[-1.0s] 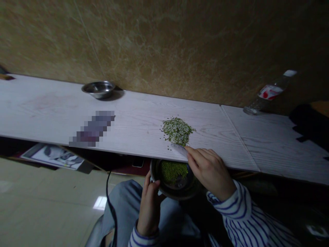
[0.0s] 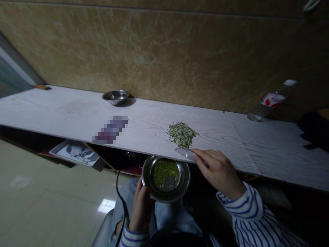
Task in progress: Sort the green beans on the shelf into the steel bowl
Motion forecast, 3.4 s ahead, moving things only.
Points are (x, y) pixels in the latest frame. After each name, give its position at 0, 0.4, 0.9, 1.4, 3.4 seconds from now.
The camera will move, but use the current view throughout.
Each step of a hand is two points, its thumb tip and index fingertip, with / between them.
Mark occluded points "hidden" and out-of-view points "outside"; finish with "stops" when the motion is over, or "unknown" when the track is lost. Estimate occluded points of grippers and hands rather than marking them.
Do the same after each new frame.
steel bowl with green beans: (166, 178) (177, 183) (185, 185) hidden hidden
clear plastic scraper: (186, 154) (205, 157) (216, 157) (216, 155) (183, 134)
left hand: (153, 182)/(151, 170) (164, 189)/(161, 176) (171, 189)/(165, 176) unknown
right hand: (197, 157)/(191, 152) (216, 162)/(210, 154) (229, 162)/(222, 154) (228, 161)/(221, 153) (189, 134)/(187, 132)

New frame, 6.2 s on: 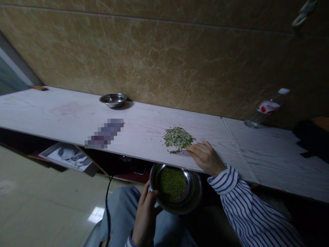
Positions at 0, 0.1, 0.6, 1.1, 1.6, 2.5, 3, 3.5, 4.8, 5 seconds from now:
steel bowl with green beans: (175, 187) (175, 187) (174, 186) (174, 187) (174, 187) (174, 187) (173, 186) (172, 186) (169, 183) (170, 183)
clear plastic scraper: (180, 150) (183, 151) (186, 154) (186, 151) (184, 152) (183, 153) (183, 153) (179, 152) (178, 151) (175, 153)
left hand: (156, 189)/(152, 177) (156, 189)/(152, 177) (154, 189)/(153, 177) (154, 189)/(152, 178) (154, 188)/(151, 177) (154, 188)/(151, 177) (154, 189)/(151, 177) (153, 189)/(150, 177) (150, 186)/(149, 175) (151, 186)/(147, 175)
right hand: (190, 152)/(186, 151) (192, 153)/(188, 152) (196, 157)/(193, 156) (195, 155)/(191, 153) (193, 155)/(189, 153) (192, 157)/(189, 155) (191, 157)/(187, 155) (188, 155)/(184, 154) (186, 154)/(183, 152) (183, 156)/(181, 154)

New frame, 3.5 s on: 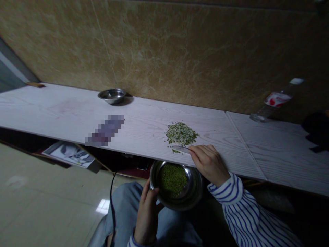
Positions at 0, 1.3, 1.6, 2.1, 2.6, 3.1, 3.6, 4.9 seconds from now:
clear plastic scraper: (182, 149) (181, 148) (178, 150) (179, 150) (183, 154) (185, 157) (183, 160) (196, 152)
right hand: (192, 153)/(188, 151) (190, 152)/(187, 149) (187, 154)/(184, 151) (187, 153)/(185, 151) (192, 158)/(189, 155) (195, 161)/(191, 159) (194, 164)/(191, 162) (206, 154)/(204, 151)

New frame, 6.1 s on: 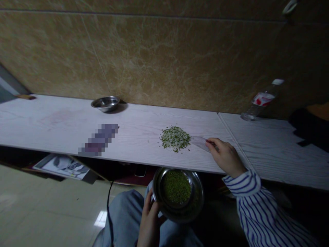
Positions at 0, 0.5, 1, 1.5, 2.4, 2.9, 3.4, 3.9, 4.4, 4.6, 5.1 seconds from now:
clear plastic scraper: (200, 143) (193, 143) (193, 144) (196, 148) (198, 156) (197, 154) (194, 155) (192, 155) stops
right hand: (208, 144)/(206, 141) (200, 145)/(197, 143) (202, 146)/(199, 145) (205, 150)/(202, 148) (207, 158)/(203, 156) (206, 156)/(203, 153) (203, 156)/(201, 154) (200, 156)/(197, 154) (200, 154)/(196, 152) stops

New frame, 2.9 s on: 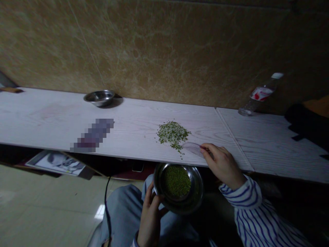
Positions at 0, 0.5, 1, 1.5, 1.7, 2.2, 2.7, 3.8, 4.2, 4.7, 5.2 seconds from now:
clear plastic scraper: (194, 149) (191, 150) (189, 150) (188, 147) (187, 147) (187, 148) (186, 149) (178, 156) (183, 156) (179, 143) (179, 134)
right hand: (203, 150)/(200, 148) (200, 151)/(198, 149) (197, 150)/(194, 149) (197, 148)/(194, 146) (196, 148)/(193, 146) (195, 149)/(192, 147) (195, 149)/(191, 148) (187, 158)/(183, 156) (193, 157)/(189, 156) (187, 144)/(184, 143) (187, 134)/(184, 133)

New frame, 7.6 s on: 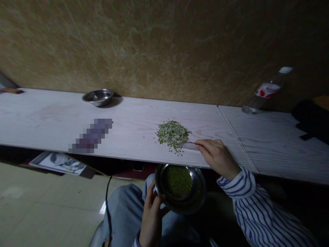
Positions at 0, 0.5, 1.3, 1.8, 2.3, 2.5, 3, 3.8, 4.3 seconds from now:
clear plastic scraper: (189, 145) (192, 149) (193, 153) (191, 155) (189, 150) (188, 151) (188, 150) (187, 150) (190, 146)
right hand: (198, 147)/(194, 146) (201, 150)/(197, 149) (203, 154)/(199, 152) (202, 156)/(198, 154) (199, 151)/(196, 149) (199, 153)/(195, 151) (198, 151)/(194, 150) (197, 151)/(193, 150) (198, 148)/(194, 145)

